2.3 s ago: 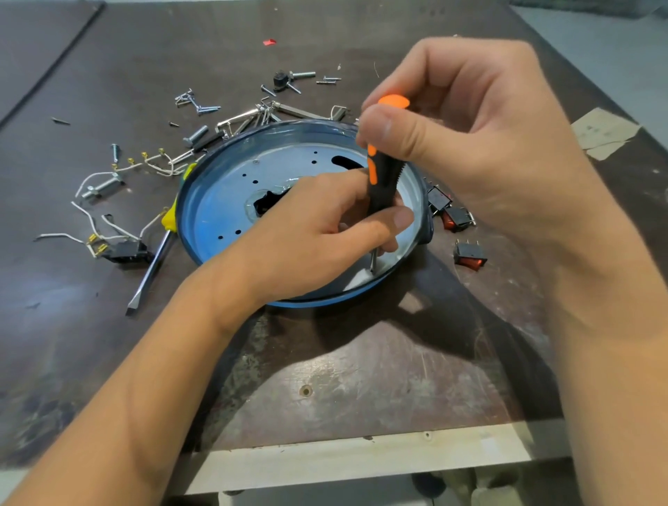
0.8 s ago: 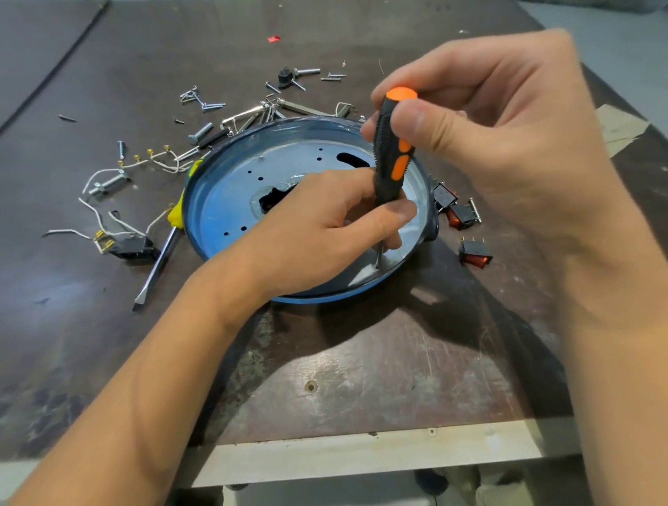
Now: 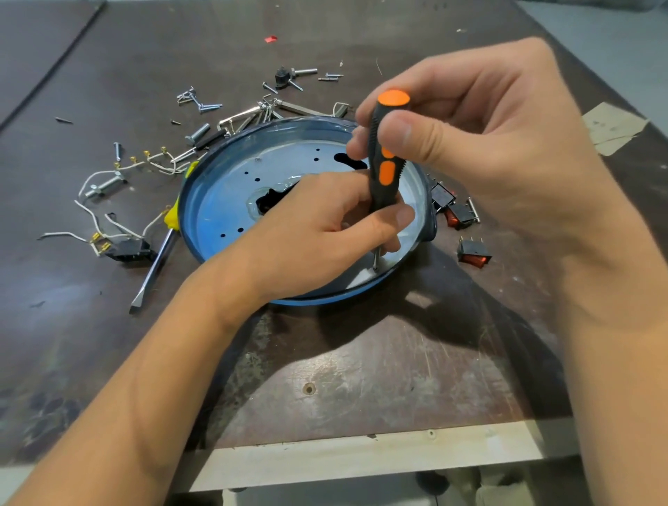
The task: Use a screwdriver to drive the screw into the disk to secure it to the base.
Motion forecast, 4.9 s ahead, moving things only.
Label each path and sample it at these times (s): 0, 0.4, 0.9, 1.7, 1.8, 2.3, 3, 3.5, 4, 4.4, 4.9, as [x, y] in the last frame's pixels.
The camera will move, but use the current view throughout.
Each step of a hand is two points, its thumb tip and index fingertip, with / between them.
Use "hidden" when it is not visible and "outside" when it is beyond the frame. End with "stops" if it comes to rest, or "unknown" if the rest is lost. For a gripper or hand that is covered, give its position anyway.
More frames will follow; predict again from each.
orange and black screwdriver: [385, 170] [394, 139] [489, 136] [497, 189] [498, 187] [488, 182] [488, 168] [478, 165] [484, 157] [482, 189] [509, 175]
blue metal disk on black base: [306, 210] [306, 210] [306, 210] [307, 197] [306, 197] [312, 160] [225, 5] [260, 91] [299, 142] [301, 154] [302, 165]
left hand: [405, 208]/[398, 232] [407, 205]/[404, 205] [311, 346]/[345, 215] [268, 287]/[324, 199] [272, 282]/[324, 205] [295, 219]/[313, 192] [180, 80]/[180, 58] [257, 158]/[267, 125] [297, 207]/[314, 189] [295, 233]/[318, 212] [298, 255]/[315, 241]
right hand: [381, 130]/[366, 114] [397, 83]/[389, 70] [438, 150]/[460, 150] [483, 206]/[476, 184] [481, 203]/[475, 184] [466, 199]/[480, 193] [469, 182]/[466, 177] [467, 182]/[450, 174] [466, 174]/[448, 157] [433, 208]/[468, 218] [472, 195]/[479, 195]

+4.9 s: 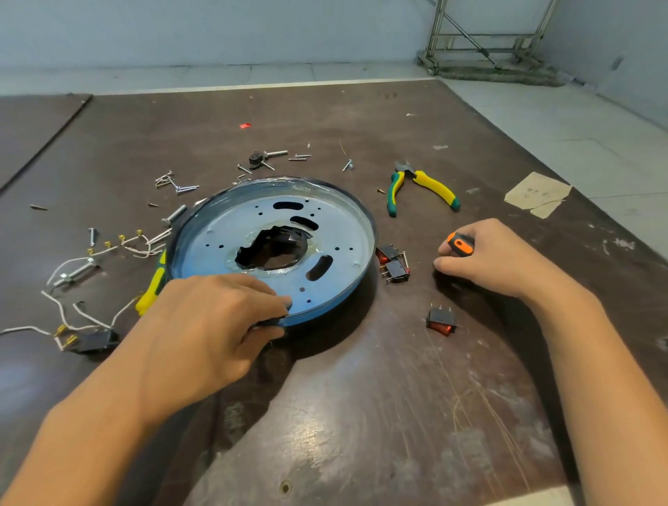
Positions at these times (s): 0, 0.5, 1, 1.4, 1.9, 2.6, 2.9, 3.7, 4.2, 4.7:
orange and black screwdriver: [461, 245] [437, 244] [426, 233] [436, 273] [528, 250] [488, 252] [459, 260] [435, 269] [427, 273] [427, 272]
blue metal disk on black base: [271, 252] [282, 273] [298, 272] [308, 258] [416, 219] [374, 239] [345, 262] [324, 272] [315, 276] [317, 276]
yellow and green flathead screwdriver: [147, 300] [147, 300] [147, 300] [147, 300] [147, 300] [104, 271] [110, 270] hidden hidden hidden
left hand: [270, 338]/[287, 324] [321, 356]/[321, 335] [227, 309]/[168, 256] [222, 301]/[193, 249] [185, 304]/[185, 286] [123, 311]/[133, 301] [127, 301]/[139, 285] [126, 277]/[140, 250] [149, 252]/[156, 245] [179, 255]/[202, 248]
right hand: [432, 263]/[438, 262] [420, 258]/[418, 256] [388, 226]/[411, 256] [399, 256]/[394, 254] [491, 224]/[502, 231] [450, 226]/[442, 225] [419, 235]/[409, 223] [394, 245]/[379, 237] [387, 246]/[372, 238] [388, 247]/[372, 241]

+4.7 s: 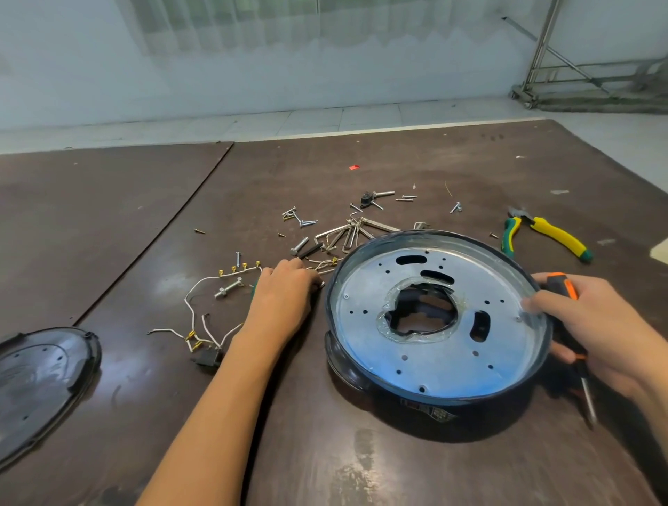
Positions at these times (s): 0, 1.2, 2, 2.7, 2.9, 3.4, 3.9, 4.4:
orange and black screwdriver: [570, 332] [589, 336] [596, 394] [572, 347] [613, 341] outside [583, 448] [530, 453]
blue metal disk on black base: [438, 318] [392, 326] [394, 333] [385, 318] [431, 299] [431, 357] [385, 314] [368, 318]
long silver screw: hidden hidden hidden hidden hidden [543, 346] [450, 411] hidden
left hand: [307, 282]/[324, 277] [477, 320]/[488, 317] [510, 392]/[493, 347] [443, 391]/[437, 340] [443, 346]/[415, 347] [371, 352]/[387, 318] [312, 317]/[329, 290] [344, 313]/[357, 306]
right hand: [519, 299]/[503, 292] [514, 288]/[503, 294] [521, 373]/[527, 379] [533, 334]/[536, 333] [552, 327]/[546, 321] [570, 378]/[567, 356] [468, 415]/[468, 415] [438, 387]/[446, 385]

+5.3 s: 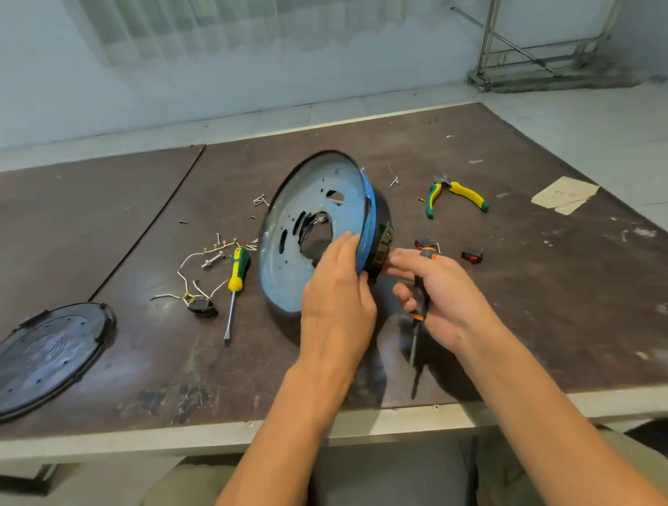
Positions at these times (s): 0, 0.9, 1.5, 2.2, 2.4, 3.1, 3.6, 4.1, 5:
orange and black screwdriver: [421, 305] [462, 287] [427, 259] [397, 249] [397, 250] [386, 268] [417, 240] [405, 242] [384, 231]
blue metal disk on black base: [324, 235] [309, 271] stops
long silver screw: hidden hidden hidden hidden [365, 269] [361, 285] hidden hidden [358, 289]
left hand: [361, 273]/[359, 232] [370, 300]/[370, 279] [375, 300]/[363, 284] [371, 298]/[360, 284] [372, 299]/[361, 284] [370, 300]/[361, 286] [384, 297]/[372, 277] [361, 275]/[364, 296] [346, 283]/[365, 282]
right hand: [391, 258]/[387, 254] [423, 255]/[416, 250] [425, 264]/[417, 251] [369, 250]/[363, 251] [367, 254]/[366, 253] [356, 274]/[364, 283] [405, 187]/[411, 223] [395, 206]/[393, 219] [387, 211]/[380, 206]

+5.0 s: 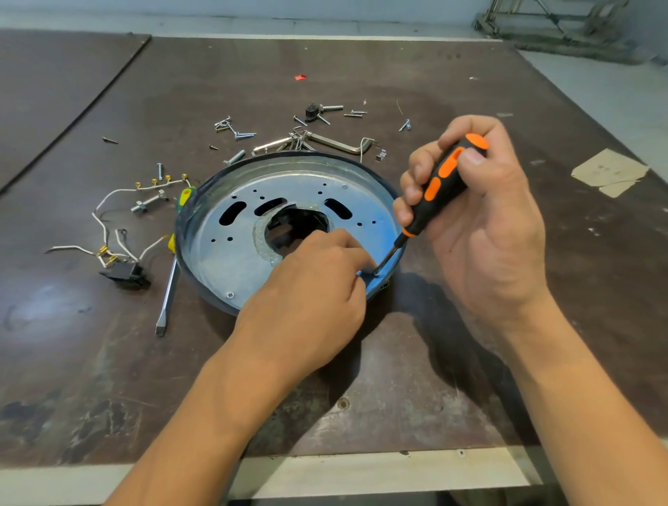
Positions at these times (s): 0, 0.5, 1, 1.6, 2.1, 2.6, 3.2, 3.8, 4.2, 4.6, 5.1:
orange and black screwdriver: [434, 194] [414, 192] [407, 199] [410, 194] [390, 206] [403, 205] [401, 196] [403, 205] [408, 204] stops
right hand: [446, 160]/[437, 149] [401, 167]/[394, 137] [388, 163]/[409, 145] [430, 147]/[399, 132] [384, 166]/[382, 158] [378, 174]/[402, 157] [426, 150]/[390, 141] [381, 166]/[410, 158] [385, 169]/[402, 154] [381, 172]/[402, 158] [393, 170]/[404, 158]

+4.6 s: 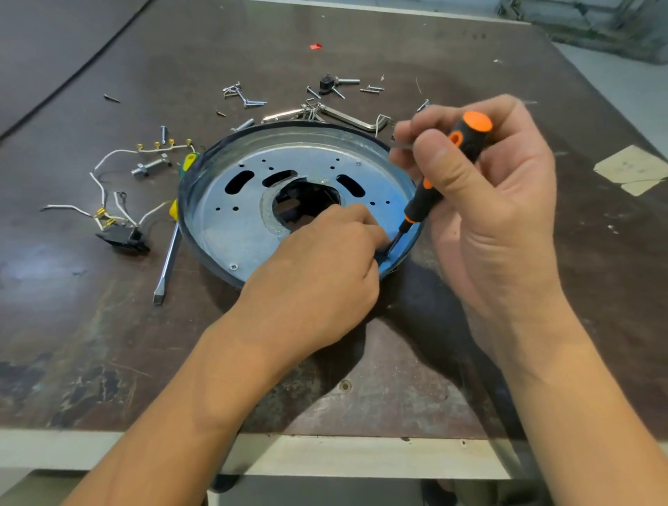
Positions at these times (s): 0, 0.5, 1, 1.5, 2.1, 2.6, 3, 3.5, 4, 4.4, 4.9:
orange and black screwdriver: [436, 179] [437, 175] [435, 173] [432, 166] [420, 173] [440, 175] [444, 179] [439, 174] [432, 173] [436, 169] [435, 167]
right hand: [412, 139]/[437, 126] [424, 140]/[439, 126] [433, 129]/[442, 117] [467, 118]/[427, 108] [408, 134]/[432, 124] [422, 128]/[453, 120] [443, 123]/[456, 125] [472, 107]/[439, 108] [465, 117]/[421, 110] [474, 117]/[431, 106] [461, 118]/[425, 106]

